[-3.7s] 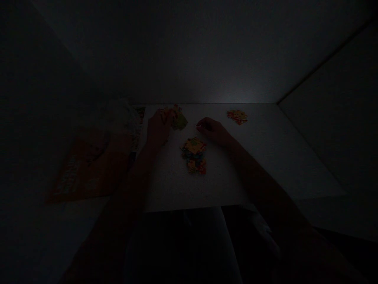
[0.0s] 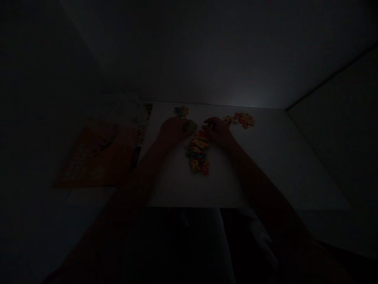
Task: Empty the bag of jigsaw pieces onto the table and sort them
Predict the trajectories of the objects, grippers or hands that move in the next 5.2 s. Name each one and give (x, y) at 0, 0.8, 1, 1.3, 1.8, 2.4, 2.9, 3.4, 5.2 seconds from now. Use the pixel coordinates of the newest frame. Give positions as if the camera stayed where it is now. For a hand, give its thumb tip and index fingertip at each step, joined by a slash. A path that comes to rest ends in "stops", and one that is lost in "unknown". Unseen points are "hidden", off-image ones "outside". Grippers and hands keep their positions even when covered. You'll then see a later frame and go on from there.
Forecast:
handful of jigsaw pieces: (188, 127) (183, 118) (184, 118) (180, 110) (183, 113) (185, 114) (179, 108) (183, 114) (189, 117)
blue and yellow jigsaw piece: hidden (198, 118) (200, 119) (212, 109) (238, 117) (238, 118) (238, 118) hidden hidden
light blue jigsaw piece: hidden hidden hidden (184, 110) (189, 113) (199, 120) (207, 109) (242, 105) hidden
blue and cream jigsaw piece: hidden hidden hidden hidden hidden hidden (186, 109) (198, 119) (203, 137)
left hand: (191, 132)/(188, 125) (195, 120)/(190, 123) (197, 120)/(190, 123) (184, 111)/(182, 115) (189, 115)/(184, 118) (198, 117)/(190, 120) (183, 109)/(180, 113) (193, 117)/(188, 117) (192, 113)/(191, 117)
right hand: (201, 127)/(203, 124) (203, 121)/(205, 124) (202, 122)/(205, 126) (213, 111)/(215, 120) (235, 111)/(242, 111) (200, 120)/(203, 125) (210, 111)/(211, 121) (218, 113)/(221, 116) (231, 113)/(230, 117)

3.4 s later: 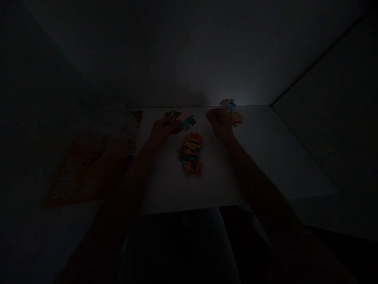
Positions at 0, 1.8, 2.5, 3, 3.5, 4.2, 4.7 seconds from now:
handful of jigsaw pieces: (172, 118) (178, 121) (161, 139) (166, 135) (175, 122) hidden hidden
blue and cream jigsaw piece: (188, 122) (194, 139) hidden hidden hidden hidden hidden
green and orange jigsaw piece: hidden hidden hidden hidden (180, 121) (197, 119) (196, 119)
left hand: (182, 120)/(178, 121) (181, 117)/(180, 120) (166, 145)/(154, 134) (169, 143)/(162, 135) (181, 118)/(175, 117) (175, 115)/(169, 118) (174, 118)/(168, 115)
right hand: (206, 114)/(210, 117) (219, 113)/(219, 117) (204, 118)/(210, 126) (205, 120)/(209, 126) unknown

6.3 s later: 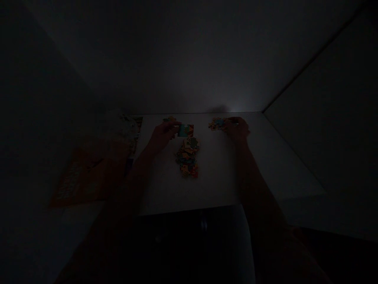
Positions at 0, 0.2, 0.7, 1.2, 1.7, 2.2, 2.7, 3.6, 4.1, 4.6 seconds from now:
green and orange jigsaw piece: (227, 123) (231, 128) (228, 130) (209, 132) (202, 156) stops
green and red jigsaw piece: (185, 130) (189, 143) stops
teal and orange jigsaw piece: (169, 120) (169, 120) (169, 120) (169, 120) (169, 120) (172, 128) (174, 129) (173, 131) (182, 125) (214, 113)
left hand: (179, 129)/(181, 126) (182, 133)/(181, 132) (169, 133)/(166, 124) (172, 135)/(171, 124) (172, 134)/(170, 123) (176, 136)/(173, 128) (175, 135)/(172, 125) (176, 137)/(171, 128) (184, 133)/(179, 116) (181, 129)/(180, 124)
right hand: (227, 121)/(228, 120) (227, 126)/(235, 124) (227, 126)/(232, 125) (209, 125)/(215, 126) (204, 131)/(204, 132) (203, 131)/(204, 132) (203, 131)/(203, 132) (203, 132)/(203, 133) (191, 130)/(192, 130) (219, 113)/(220, 122)

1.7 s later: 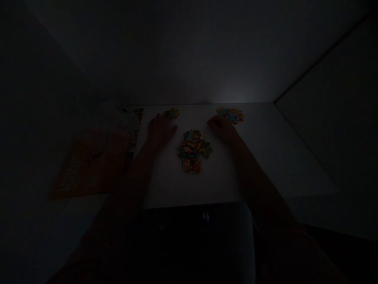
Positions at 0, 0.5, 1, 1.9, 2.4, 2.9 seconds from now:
teal and orange jigsaw piece: (172, 114) (174, 120) (177, 121) (175, 123) (185, 117) (220, 104)
left hand: (174, 126)/(172, 114) (178, 128)/(175, 120) (177, 127)/(174, 117) (178, 130)/(173, 120) (186, 125)/(181, 107) (183, 121)/(182, 116)
right hand: (208, 123)/(208, 125) (207, 123)/(208, 125) (207, 124)/(207, 125) (207, 125)/(207, 125) (194, 122)/(195, 122) (226, 103)/(226, 113)

